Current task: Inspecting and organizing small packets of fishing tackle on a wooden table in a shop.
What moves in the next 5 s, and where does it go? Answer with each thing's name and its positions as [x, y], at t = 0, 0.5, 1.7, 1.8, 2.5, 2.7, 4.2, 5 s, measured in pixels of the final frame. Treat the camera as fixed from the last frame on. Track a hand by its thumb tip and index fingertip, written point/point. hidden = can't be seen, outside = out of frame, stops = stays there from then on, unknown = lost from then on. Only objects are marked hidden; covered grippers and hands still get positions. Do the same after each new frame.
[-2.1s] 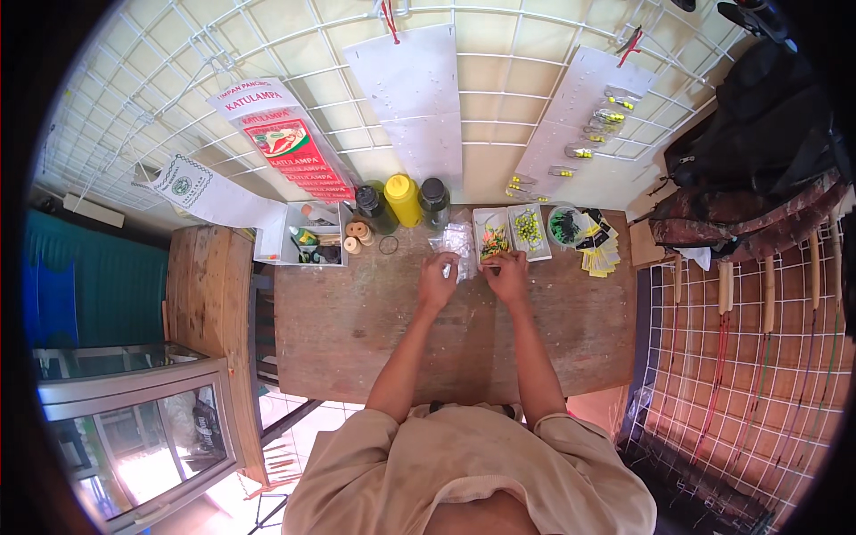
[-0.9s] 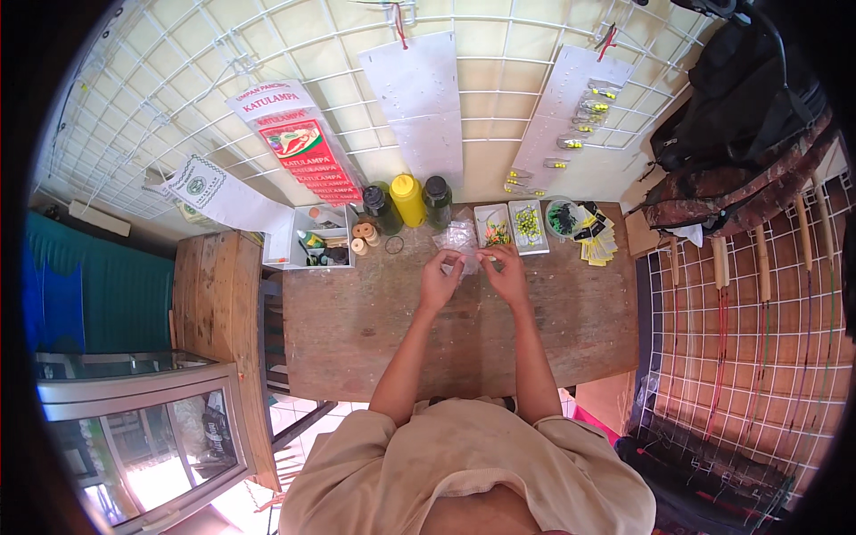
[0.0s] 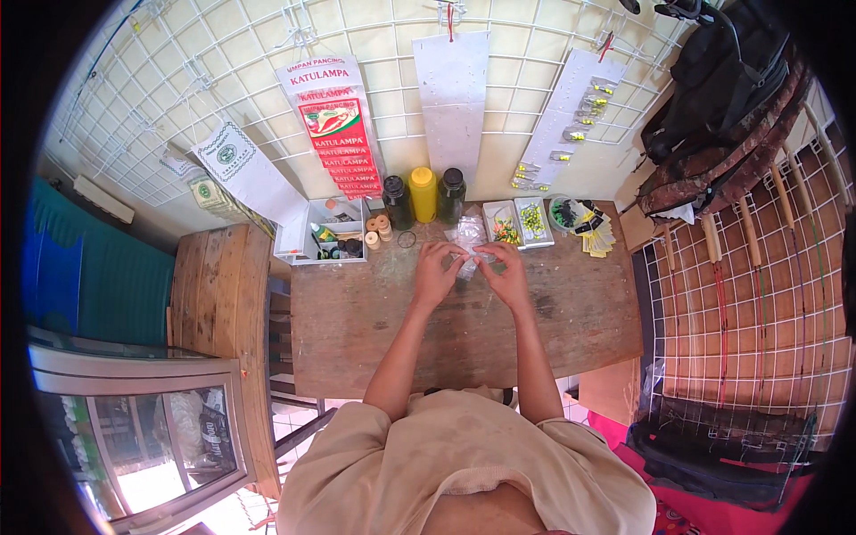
small clear plastic tackle packet: [469, 263] [471, 265] [466, 265] [466, 266] [475, 267] [484, 262] [491, 231] [496, 227]
left hand: [465, 260]/[462, 255] [466, 262]/[460, 256] [473, 277]/[469, 256] [470, 277]/[466, 255] [478, 276]/[474, 258] [491, 273]/[488, 256] [498, 241]/[491, 225] [498, 238]/[490, 221]
right hand: [478, 262]/[478, 250] [484, 263]/[483, 254] [482, 273]/[478, 264] [481, 273]/[476, 264] [491, 271]/[488, 264] [506, 266]/[501, 259] [517, 223]/[514, 217] [510, 223]/[506, 216]

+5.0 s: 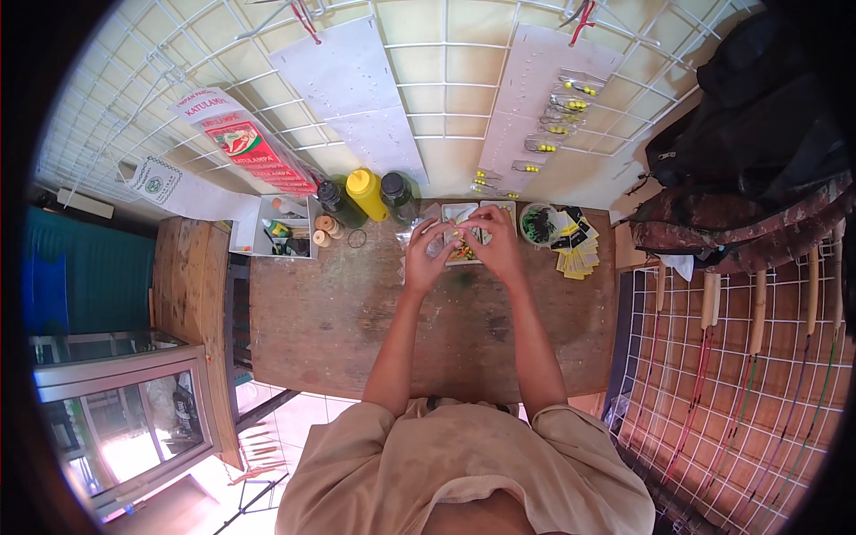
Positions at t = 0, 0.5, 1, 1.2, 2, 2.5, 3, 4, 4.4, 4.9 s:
small clear plastic tackle packet: [451, 235] [445, 235] [438, 237] [436, 237] [441, 239] [440, 239] [433, 235] [445, 241] [447, 242] [438, 239]

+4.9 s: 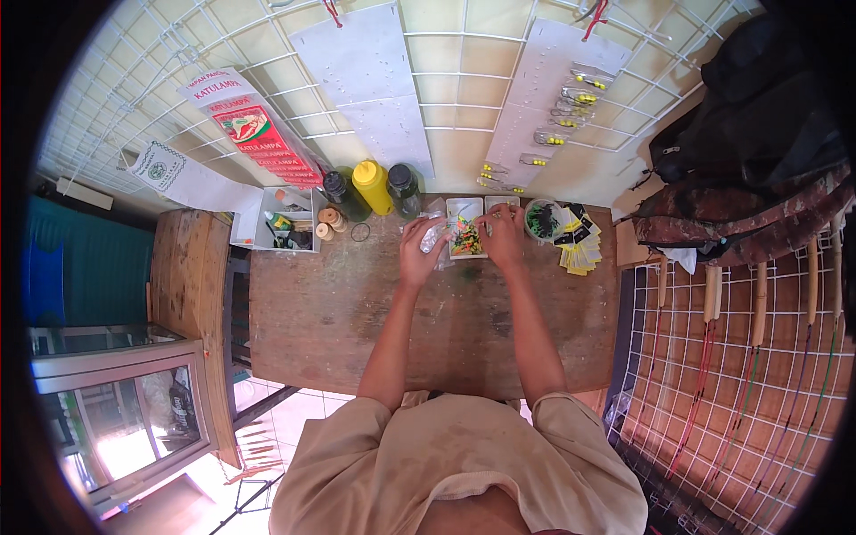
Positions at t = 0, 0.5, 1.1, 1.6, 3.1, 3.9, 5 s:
small clear plastic tackle packet: [443, 233] [447, 228] [446, 233] [451, 235] [464, 235] stops
left hand: [449, 238]/[441, 220] [448, 236]/[438, 216] [453, 240]/[444, 220] [458, 237]/[451, 219] [470, 245]/[462, 224] stops
right hand: [481, 227]/[479, 221] [459, 227]/[458, 216] [464, 235]/[450, 216] [484, 244]/[458, 231] [490, 246]/[470, 232] [492, 247]/[467, 238] [495, 245]/[474, 233]

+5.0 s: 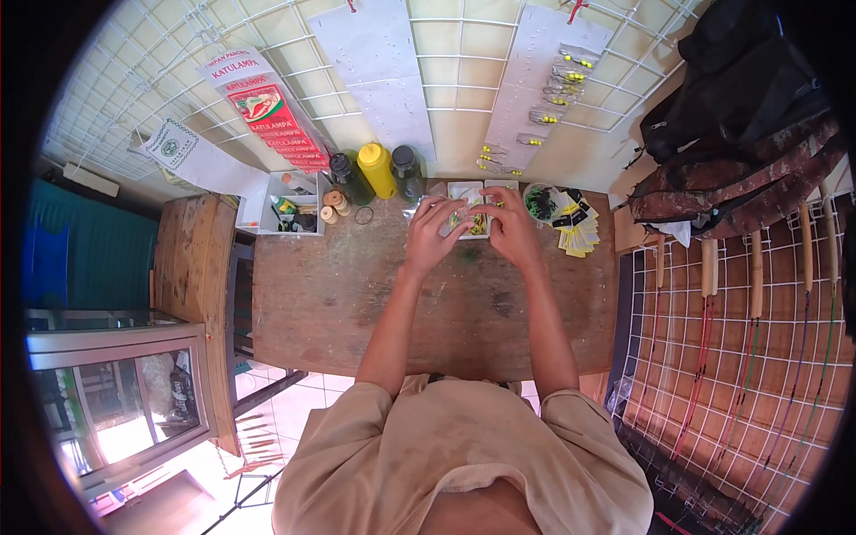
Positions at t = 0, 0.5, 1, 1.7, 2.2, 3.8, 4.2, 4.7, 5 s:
right hand: [495, 223]/[474, 211] [499, 222]/[477, 209] [498, 223]/[478, 209] [478, 220]/[479, 211] [480, 221]/[478, 213] [495, 219]/[479, 206] [482, 217]/[483, 206] [480, 223]/[483, 212] [479, 215]/[487, 211]

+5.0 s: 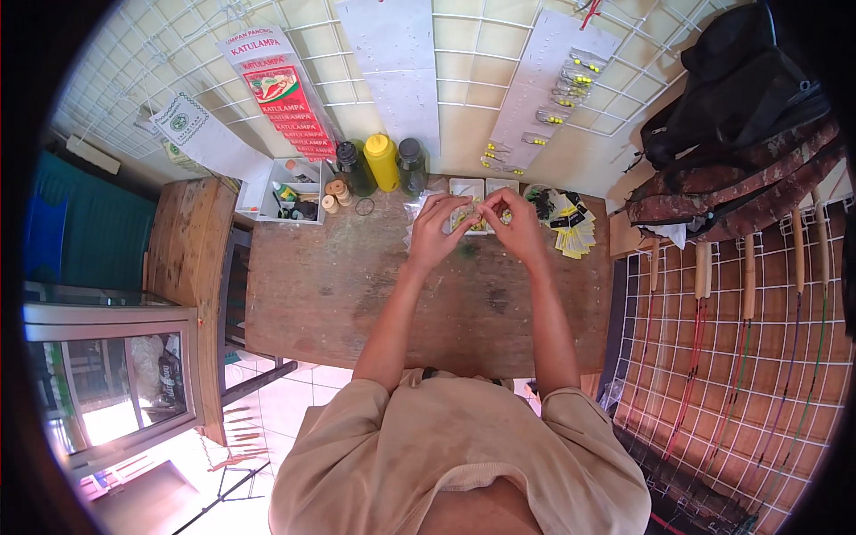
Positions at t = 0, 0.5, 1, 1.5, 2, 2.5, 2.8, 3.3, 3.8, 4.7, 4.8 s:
right hand: [481, 210]/[488, 207] [495, 210]/[486, 191] [507, 224]/[479, 207] [511, 222]/[485, 205] [504, 226]/[476, 209] [502, 224]/[480, 210] [501, 226]/[476, 213] [505, 224]/[481, 211] [509, 225]/[484, 210] [482, 217]/[483, 205] [484, 216]/[485, 202]

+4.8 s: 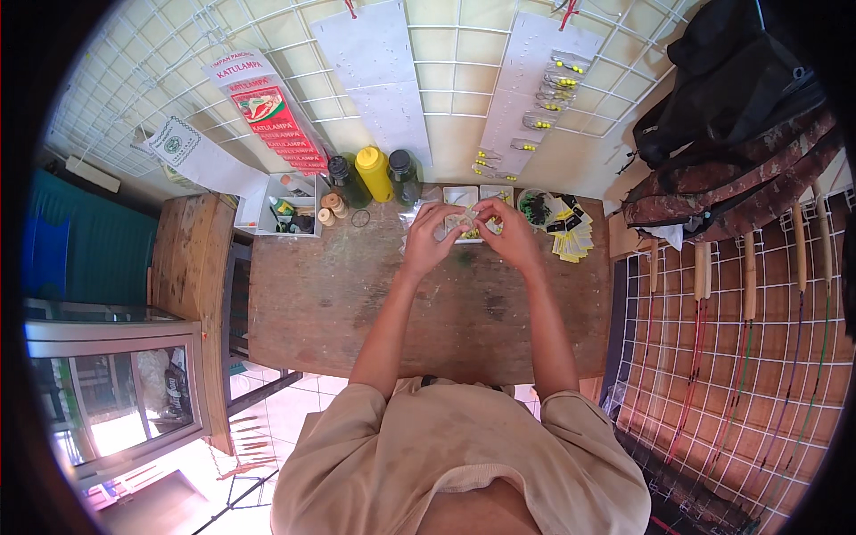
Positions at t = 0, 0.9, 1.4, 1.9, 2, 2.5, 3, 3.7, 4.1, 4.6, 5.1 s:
small clear plastic tackle packet: [464, 222] [465, 225] [462, 229] [446, 240] [439, 241] [370, 251] [341, 252] [353, 238] [350, 243] [341, 244] [341, 242]
left hand: [466, 230]/[460, 211] [461, 226]/[459, 218] [455, 229]/[453, 224] [436, 236]/[432, 232] [429, 238]/[425, 233] [362, 248]/[358, 242] [331, 247]/[328, 234] [337, 256]/[339, 239] [341, 263]/[345, 245] [339, 265]/[340, 246] [346, 265]/[345, 249]
right hand: [477, 224]/[478, 210] [475, 224]/[478, 219] [475, 228]/[477, 223] [455, 238]/[458, 235] [448, 239]/[451, 235] [378, 248]/[382, 246] [349, 244]/[353, 238] [365, 237]/[365, 226] [366, 260]/[356, 242] [365, 267]/[353, 243] [381, 262]/[376, 237]

